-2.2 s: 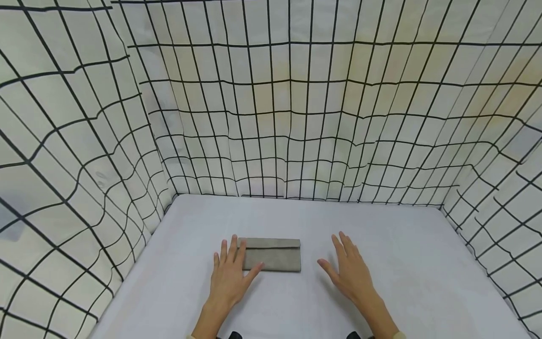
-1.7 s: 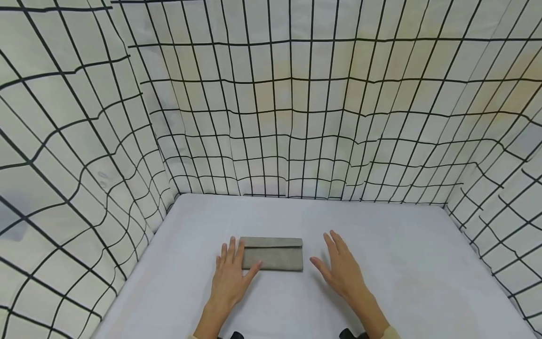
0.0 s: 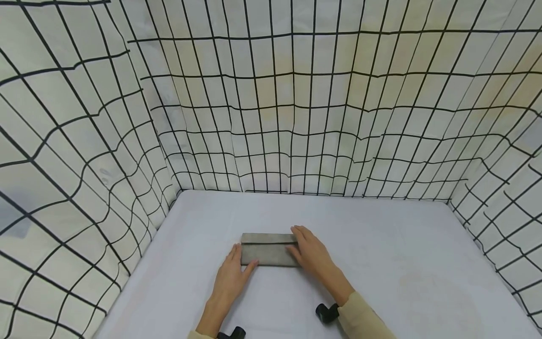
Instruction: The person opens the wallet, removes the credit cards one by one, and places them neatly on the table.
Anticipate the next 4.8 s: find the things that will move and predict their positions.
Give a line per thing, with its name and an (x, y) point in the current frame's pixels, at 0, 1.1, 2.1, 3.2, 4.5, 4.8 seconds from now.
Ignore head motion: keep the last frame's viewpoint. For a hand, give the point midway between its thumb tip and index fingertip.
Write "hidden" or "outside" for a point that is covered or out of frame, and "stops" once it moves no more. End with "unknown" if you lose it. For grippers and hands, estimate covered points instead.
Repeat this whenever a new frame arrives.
right hand: (279, 237) (270, 240) (271, 239) (269, 239) (271, 228) (272, 224)

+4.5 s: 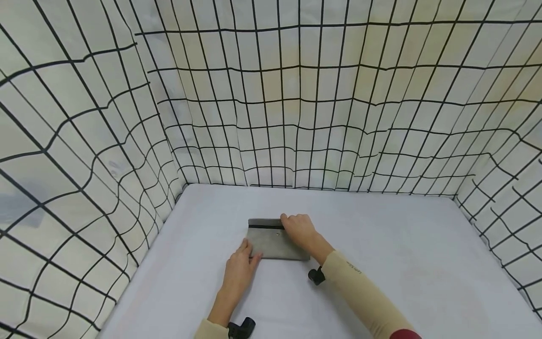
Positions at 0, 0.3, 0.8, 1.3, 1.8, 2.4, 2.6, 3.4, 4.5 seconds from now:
left hand: (246, 248) (246, 248) (246, 248) (246, 248) (246, 240) (241, 229) (241, 229) (239, 226) (237, 226)
right hand: (276, 222) (277, 218) (286, 218) (293, 222) stops

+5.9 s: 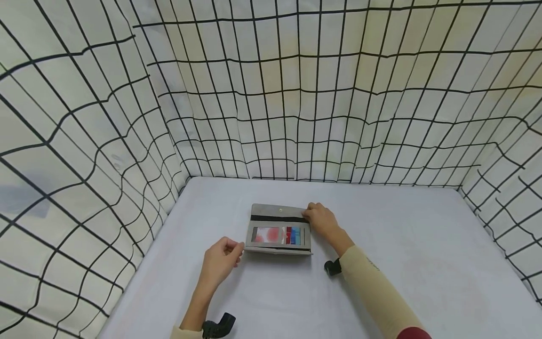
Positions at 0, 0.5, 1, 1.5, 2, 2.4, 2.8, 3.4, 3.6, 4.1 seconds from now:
left hand: (232, 246) (233, 258) (233, 266) (235, 262) (240, 263) stops
right hand: (294, 216) (292, 215) (293, 212) (294, 206) (295, 204) (297, 204) (301, 205) (308, 218) (309, 222) (307, 230)

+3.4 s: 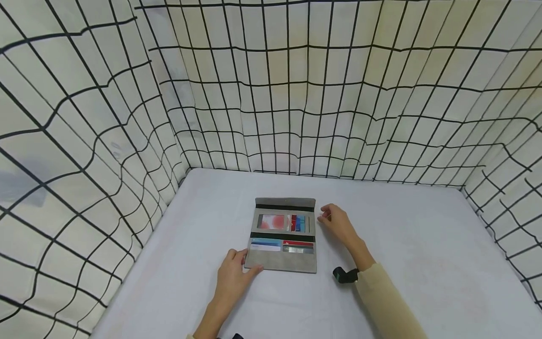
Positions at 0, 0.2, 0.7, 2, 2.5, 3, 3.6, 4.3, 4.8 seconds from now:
right hand: (310, 214) (311, 218) (308, 226) (300, 248) (296, 249) (296, 248) (298, 244) stops

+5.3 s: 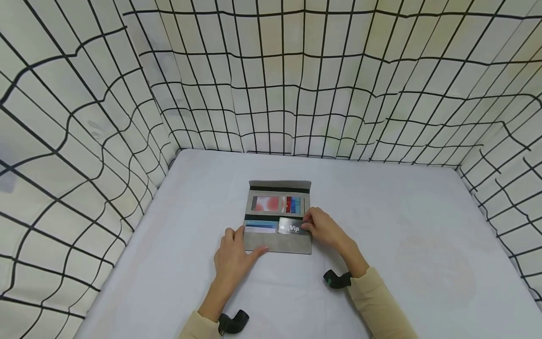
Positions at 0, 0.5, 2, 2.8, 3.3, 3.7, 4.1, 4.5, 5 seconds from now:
black VIP card: (293, 226) (293, 225) (323, 199) (329, 188) (329, 182) (328, 175) stops
right hand: (293, 223) (293, 222) (321, 204) (328, 188) (329, 182) (329, 176) stops

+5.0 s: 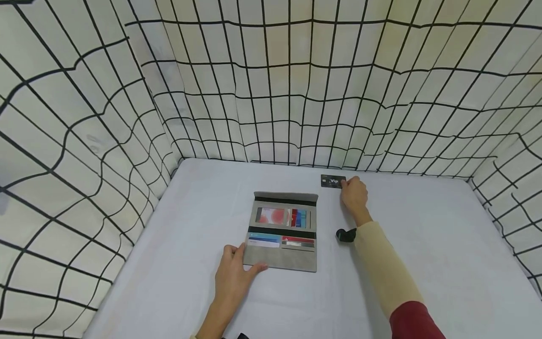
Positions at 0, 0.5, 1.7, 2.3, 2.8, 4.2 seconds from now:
right hand: (335, 183) (335, 185) (332, 192) (330, 197) (327, 201) (302, 207)

